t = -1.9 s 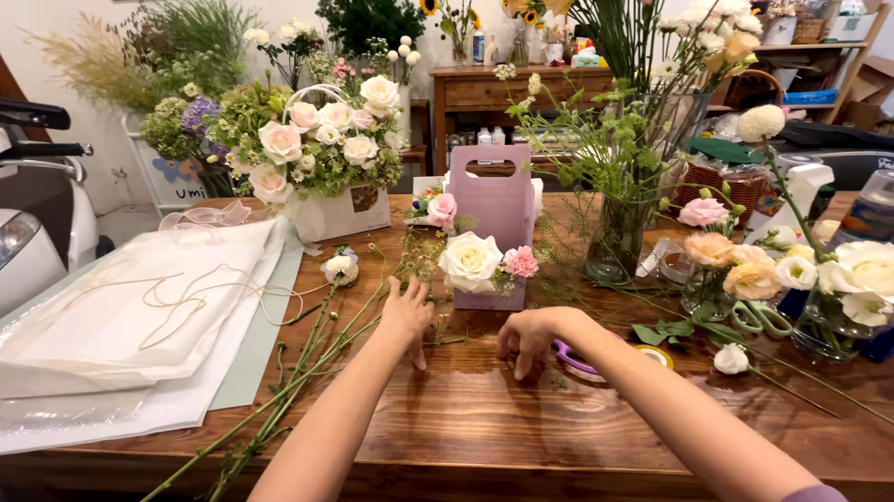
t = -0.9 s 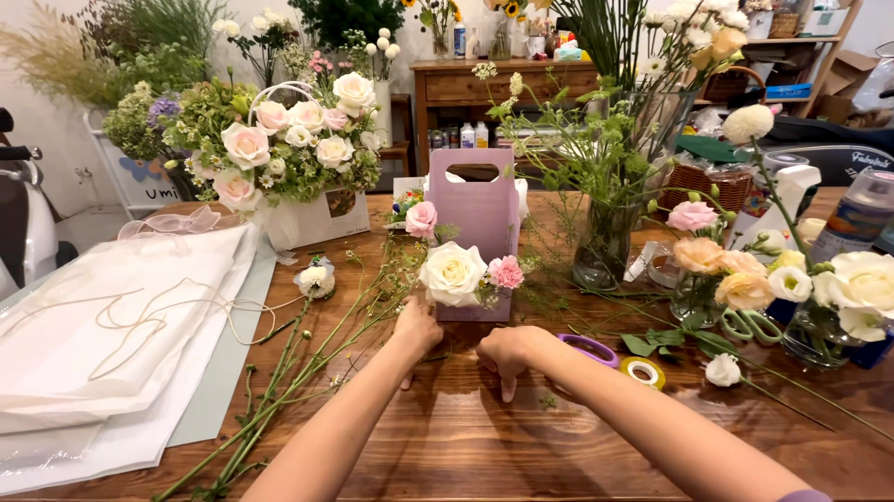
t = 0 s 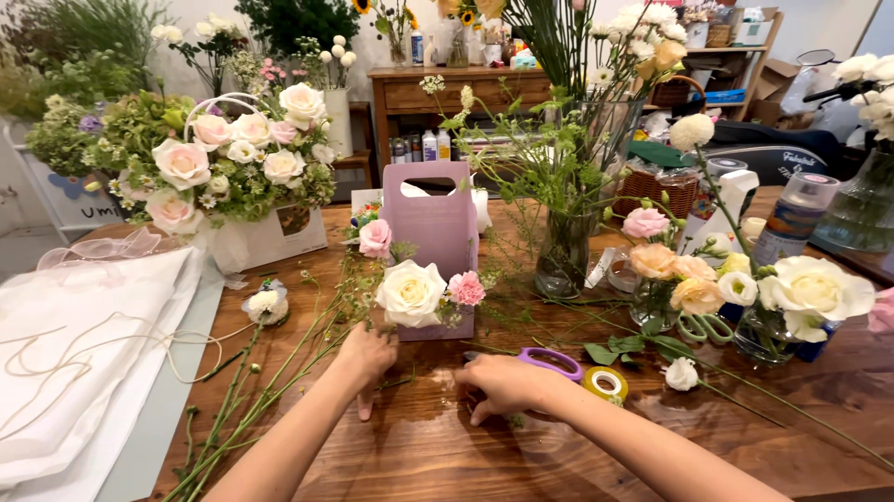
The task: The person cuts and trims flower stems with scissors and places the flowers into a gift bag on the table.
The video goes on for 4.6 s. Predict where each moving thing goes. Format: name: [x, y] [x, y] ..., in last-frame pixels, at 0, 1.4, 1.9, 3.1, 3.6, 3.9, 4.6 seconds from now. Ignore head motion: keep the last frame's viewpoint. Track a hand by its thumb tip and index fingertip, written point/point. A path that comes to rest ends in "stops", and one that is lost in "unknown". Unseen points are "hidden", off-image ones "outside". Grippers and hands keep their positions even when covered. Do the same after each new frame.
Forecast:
purple-handled scissors: [542, 365] [542, 365] [542, 365] [533, 374] [599, 340] [613, 329] [655, 328]
thin wispy green sprig: hidden [558, 281] [557, 283] [529, 269] [511, 277] [545, 305] [555, 303]
left hand: [366, 420]/[390, 348] [413, 360]/[412, 365] [547, 293]/[551, 274] [550, 278]/[535, 271] [531, 289]/[512, 279] [557, 312]/[548, 310] [548, 302]/[547, 303]
right hand: [480, 426]/[468, 399] [574, 293]/[574, 291] [582, 291]/[584, 287] [548, 394]/[515, 349] [624, 355]/[584, 328] [638, 344]/[600, 317] [662, 343]/[640, 299]

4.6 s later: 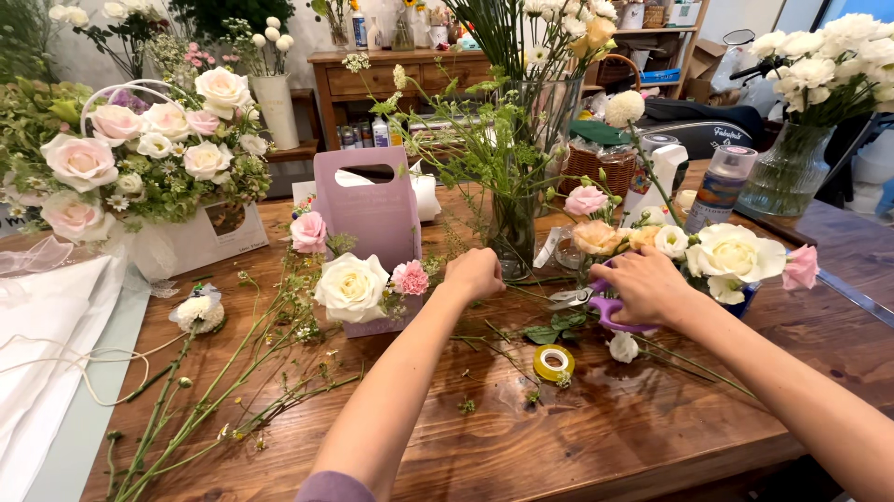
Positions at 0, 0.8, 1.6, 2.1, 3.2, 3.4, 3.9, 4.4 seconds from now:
purple-handled scissors: [605, 304] [570, 324] [427, 378] stops
thin wispy green sprig: [508, 286] [508, 249] [324, 360] [294, 359] [318, 250] [296, 181] [232, 151] [261, 168]
left hand: [502, 286]/[500, 287] [509, 243]/[510, 244] [313, 371]/[318, 370] [281, 360]/[279, 363] [322, 256]/[323, 252] [276, 156]/[279, 158] [232, 152]/[235, 149] [252, 155]/[258, 154]
right hand: [612, 318]/[590, 277] [553, 346]/[554, 311] [374, 362]/[380, 370] [316, 403]/[309, 407] [342, 302]/[335, 298] [352, 207]/[344, 199] [357, 218]/[347, 212] [350, 216]/[342, 219]

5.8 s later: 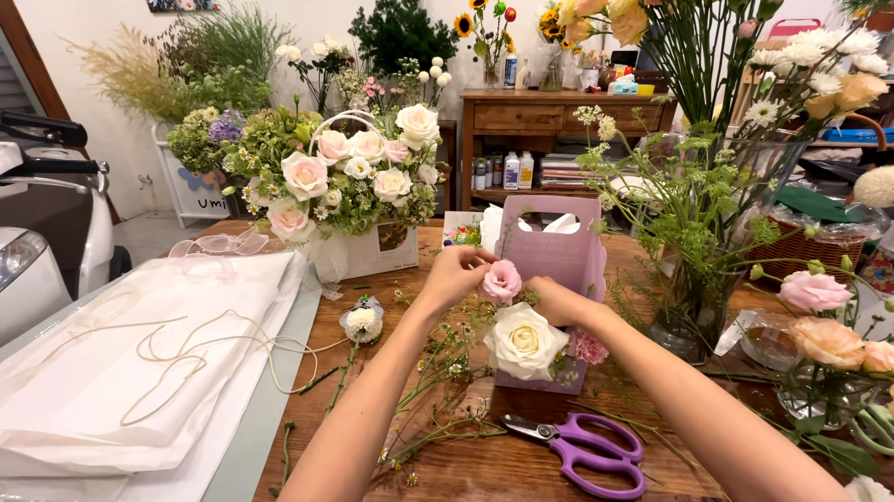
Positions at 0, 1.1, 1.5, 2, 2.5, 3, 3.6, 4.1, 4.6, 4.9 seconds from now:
thin wispy green sprig: [482, 265] [468, 277] [467, 280] [465, 283] [475, 268] [463, 265] [465, 275] stops
left hand: [495, 270]/[500, 262] [470, 282]/[473, 276] [469, 285]/[473, 278] [464, 288]/[469, 283] [493, 251]/[492, 238] [465, 259]/[467, 263] [453, 262]/[462, 268] [458, 264]/[465, 269] stops
right hand: [510, 317]/[508, 308] [516, 321]/[515, 315] [517, 322]/[516, 315] [525, 322]/[529, 319] [520, 324]/[524, 320] [528, 323]/[532, 321] [524, 323]/[530, 320] [522, 320]/[528, 318] [518, 320]/[521, 316] [529, 320]/[533, 319]

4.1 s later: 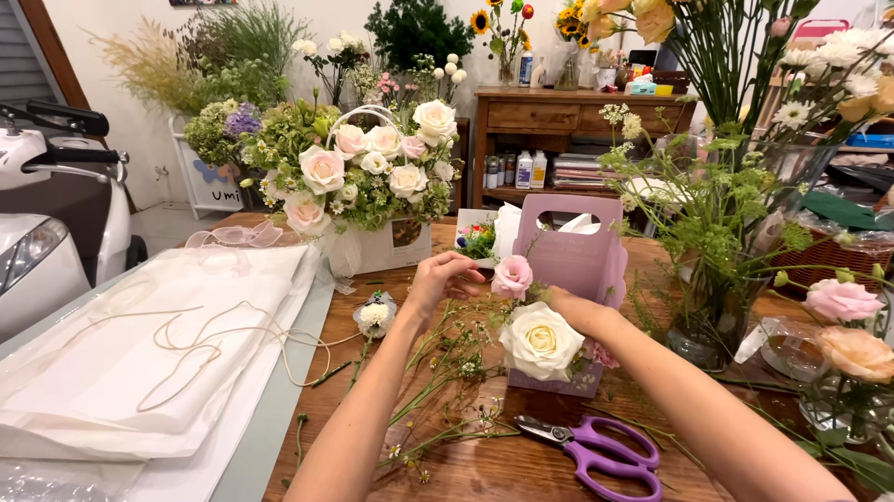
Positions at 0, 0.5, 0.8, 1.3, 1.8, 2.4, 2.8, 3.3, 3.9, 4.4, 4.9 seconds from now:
purple-handled scissors: [596, 450] [596, 450] [596, 450] [596, 450] [596, 450] [591, 452] [590, 454] [582, 451] [424, 415] [412, 423] [402, 421]
Totoro pompom flower on a stem: [374, 317] [374, 317] [374, 317] [374, 317] [374, 317] [374, 317] [371, 323] [398, 302] [395, 298] [381, 285] [381, 276]
left hand: [472, 262]/[478, 267] [475, 267]/[479, 270] [475, 267]/[479, 271] [476, 265]/[477, 265] [443, 339]/[439, 344] [426, 371]/[429, 372] [359, 352]/[353, 348] [380, 351]/[371, 356] [384, 343]/[374, 344] [376, 337]/[368, 341] [375, 327]/[369, 334]
right hand: [533, 320]/[539, 319] [530, 320]/[533, 316] [540, 321]/[544, 320] [565, 289]/[548, 285] [535, 406]/[526, 402] [630, 498]/[586, 424] [630, 497]/[581, 421] [589, 463]/[574, 439] [395, 432]/[406, 416] [385, 430]/[402, 420] [375, 437]/[395, 415]

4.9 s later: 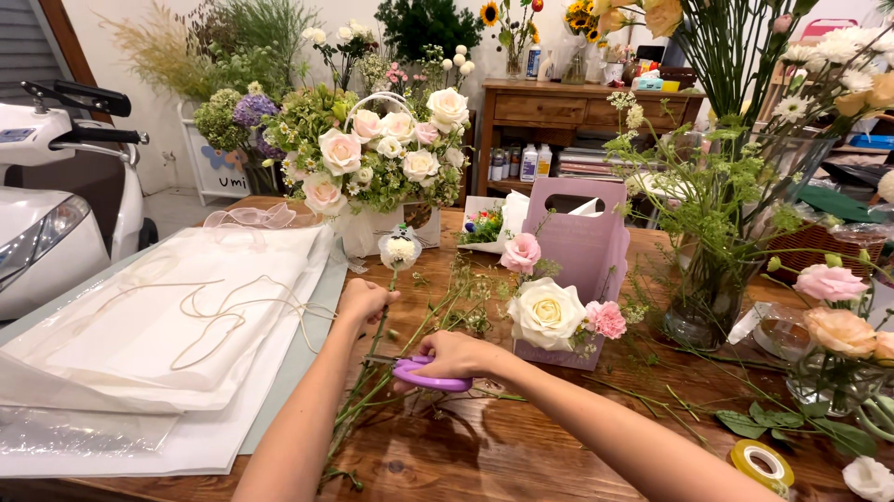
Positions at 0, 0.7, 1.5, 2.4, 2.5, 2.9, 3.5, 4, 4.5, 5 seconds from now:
purple-handled scissors: [422, 372] [419, 372] [576, 420] [685, 433] stops
Totoro pompom flower on a stem: [400, 251] [397, 251] [494, 200] [612, 243] [612, 242] [613, 184] [592, 202] [602, 201] [673, 152] [692, 261]
long green stems with tiny white blossoms: [412, 339] [412, 339] [412, 339] [412, 339] [412, 339] [412, 339] [413, 362] [430, 347] [420, 381] [420, 381]
left hand: [394, 297]/[387, 303] [392, 297]/[387, 302] [512, 282]/[505, 296] [608, 323]/[598, 330] [612, 323]/[602, 329] [604, 280]/[599, 284] [477, 311]/[476, 315] [495, 356]/[480, 327] [616, 225]/[613, 210] [690, 356]/[678, 359]
right hand: [401, 381]/[415, 368] [397, 382]/[413, 373] [560, 431]/[543, 407] [666, 398]/[657, 401] [641, 325]/[631, 324] [609, 244]/[607, 231] [582, 236]/[590, 243] [592, 237]/[590, 236] [642, 198]/[643, 193] [716, 438]/[697, 408]

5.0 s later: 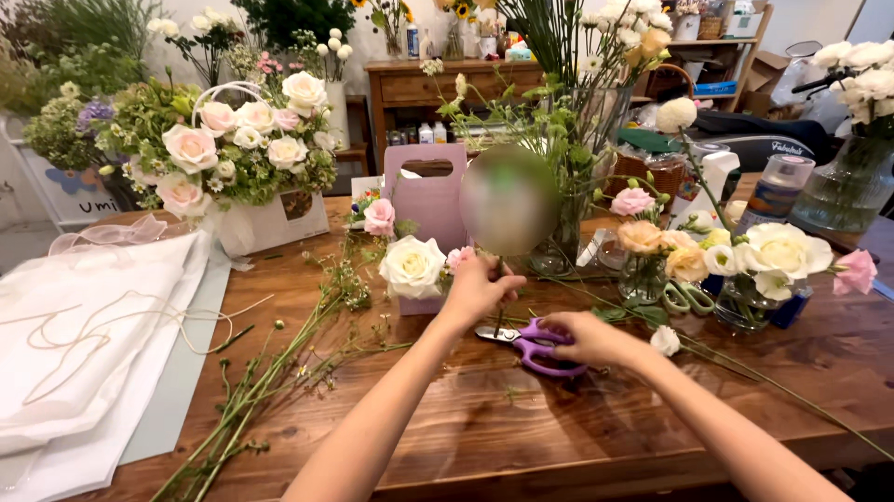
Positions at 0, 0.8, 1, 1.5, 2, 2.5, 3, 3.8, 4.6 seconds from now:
purple-handled scissors: [538, 344] [547, 343] [548, 346] [545, 348] [558, 339] stops
Totoro pompom flower on a stem: [506, 202] [480, 205] [481, 204] [466, 225] [400, 130] [441, 182] stops
left hand: [521, 281]/[515, 286] [503, 280]/[497, 288] [504, 282]/[501, 287] [491, 269]/[493, 282] [434, 180]/[437, 189] [444, 224]/[437, 222] [444, 223]/[441, 220] [446, 230]/[444, 228] [445, 226]/[437, 221]
right hand: [551, 342]/[538, 323] [518, 376]/[526, 327] [519, 373]/[527, 331] [520, 374]/[527, 336] [549, 344]/[534, 305] [514, 284]/[503, 275] [554, 203]/[575, 184] [525, 325]/[515, 293] [524, 328]/[522, 310]

